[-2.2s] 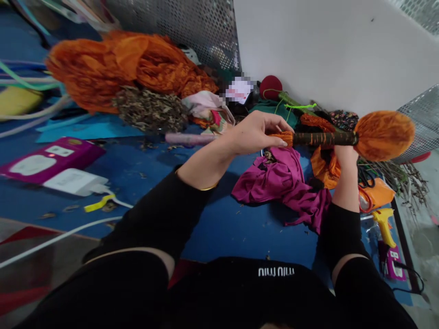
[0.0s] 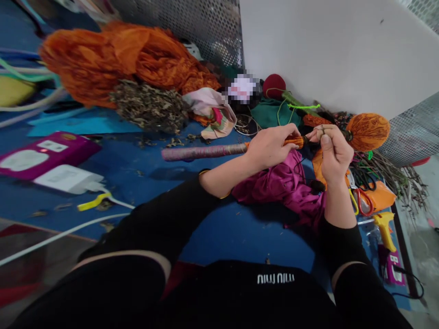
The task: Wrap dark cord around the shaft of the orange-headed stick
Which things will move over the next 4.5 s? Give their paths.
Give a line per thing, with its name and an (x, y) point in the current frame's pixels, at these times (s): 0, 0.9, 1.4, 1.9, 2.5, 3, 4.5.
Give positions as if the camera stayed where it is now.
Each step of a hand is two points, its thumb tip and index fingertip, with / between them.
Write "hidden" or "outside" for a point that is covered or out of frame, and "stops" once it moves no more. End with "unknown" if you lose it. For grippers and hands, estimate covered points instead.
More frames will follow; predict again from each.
orange-headed wrapped stick: (289, 143) (289, 147) (282, 137) (289, 135) (292, 127) (293, 137) (291, 148)
thin dark cord: (318, 132) (313, 132) (372, 133) (328, 141) (304, 138) (311, 139) (312, 135)
left hand: (293, 145)/(296, 140) (288, 151)/(299, 144) (283, 140)/(291, 133) (289, 140)/(294, 132) (294, 133)/(298, 124) (295, 146)/(296, 137) (298, 151)/(296, 147)
right hand: (323, 136)/(310, 143) (314, 131)/(304, 142) (386, 129)/(382, 140) (328, 140)/(331, 146) (299, 136)/(297, 147) (320, 131)/(312, 147) (314, 140)/(303, 143)

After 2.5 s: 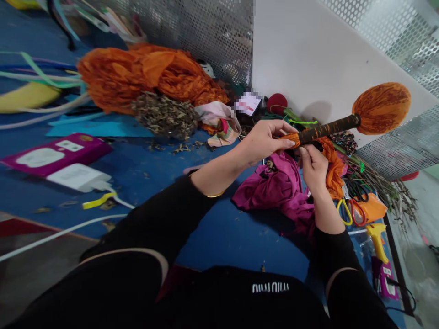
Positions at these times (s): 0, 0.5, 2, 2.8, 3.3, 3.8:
orange-headed wrapped stick: (292, 140) (292, 149) (289, 158) (287, 162) (281, 150) (289, 146)
thin dark cord: (302, 149) (308, 151) (309, 147) (308, 149) (357, 148) (331, 152)
left hand: (294, 144)/(297, 137) (294, 156)/(295, 148) (296, 161)/(294, 157) (288, 166)/(297, 159) (282, 153)/(290, 148) (288, 149)/(292, 143)
right hand: (298, 147)/(295, 157) (316, 144)/(309, 158) (311, 151)/(301, 154) (306, 143)/(300, 151) (366, 142)/(363, 152) (325, 146)/(326, 146)

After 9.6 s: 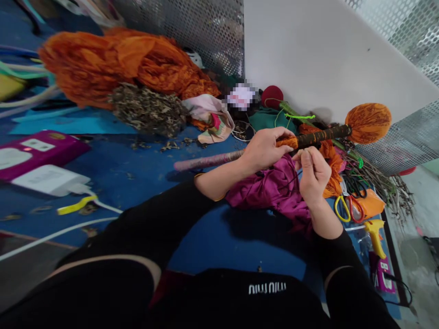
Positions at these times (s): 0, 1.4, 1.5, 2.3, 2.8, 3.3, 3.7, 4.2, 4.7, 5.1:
orange-headed wrapped stick: (289, 143) (287, 154) (287, 155) (284, 158) (281, 148) (288, 148) (288, 138) (290, 145) (288, 145) (286, 150)
thin dark cord: (301, 154) (319, 141) (317, 141) (308, 142) (362, 142) (339, 155) (298, 149) (306, 152) (301, 153) (309, 146)
left hand: (289, 148)/(294, 139) (291, 158)/(296, 152) (290, 158)/(297, 153) (285, 161)/(297, 153) (279, 152)/(291, 144) (287, 153)/(293, 144) (287, 144)/(294, 134) (292, 152)/(294, 138) (290, 150)/(293, 142) (289, 155)/(293, 147)
right hand: (303, 152)/(292, 164) (327, 141)/(311, 149) (324, 139)/(309, 148) (311, 139)/(301, 148) (372, 139)/(366, 149) (335, 139)/(334, 139) (290, 147)/(291, 156) (313, 141)/(308, 156) (306, 147)/(297, 159) (315, 146)/(304, 151)

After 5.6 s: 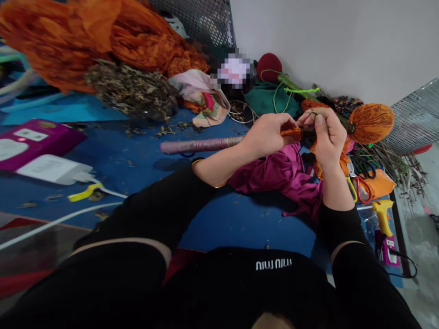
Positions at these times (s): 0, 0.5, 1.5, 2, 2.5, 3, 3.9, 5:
orange-headed wrapped stick: (289, 135) (288, 139) (286, 138) (281, 126) (288, 122) (284, 107) (294, 121) (290, 123)
thin dark cord: (311, 116) (311, 115) (311, 116) (377, 116) (335, 124) (303, 118) (313, 121) (311, 122)
left hand: (297, 139)/(296, 134) (290, 144)/(299, 127) (288, 142)/(300, 134) (281, 132)/(291, 124) (289, 127)/(294, 117) (287, 116)/(292, 102) (292, 129)/(297, 104) (292, 135)/(282, 132)
right hand: (313, 110)/(309, 121) (311, 109)/(310, 125) (311, 107)/(307, 124) (389, 112)/(388, 123) (340, 118)/(333, 123) (307, 121)/(297, 133) (314, 111)/(311, 113) (312, 115)/(309, 116)

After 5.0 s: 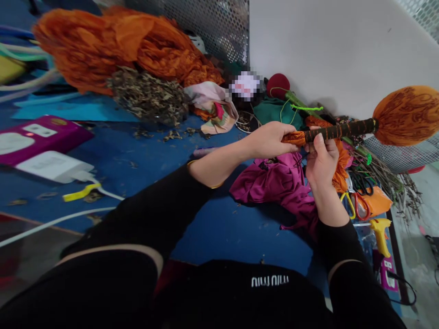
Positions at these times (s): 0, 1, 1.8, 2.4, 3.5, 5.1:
orange-headed wrapped stick: (295, 138) (299, 137) (298, 133) (292, 130) (289, 149) (293, 138)
thin dark cord: (315, 139) (318, 137) (324, 133) (318, 136) (316, 130) (341, 142)
left hand: (296, 149)/(287, 146) (295, 144)/(296, 137) (295, 140)/(308, 123) (292, 137)/(299, 126) (292, 153)/(298, 145) (289, 143)/(297, 135)
right hand: (317, 133)/(313, 133) (321, 129)/(314, 130) (329, 131)/(323, 141) (325, 132)/(311, 141) (322, 125)/(318, 129) (340, 133)/(337, 138)

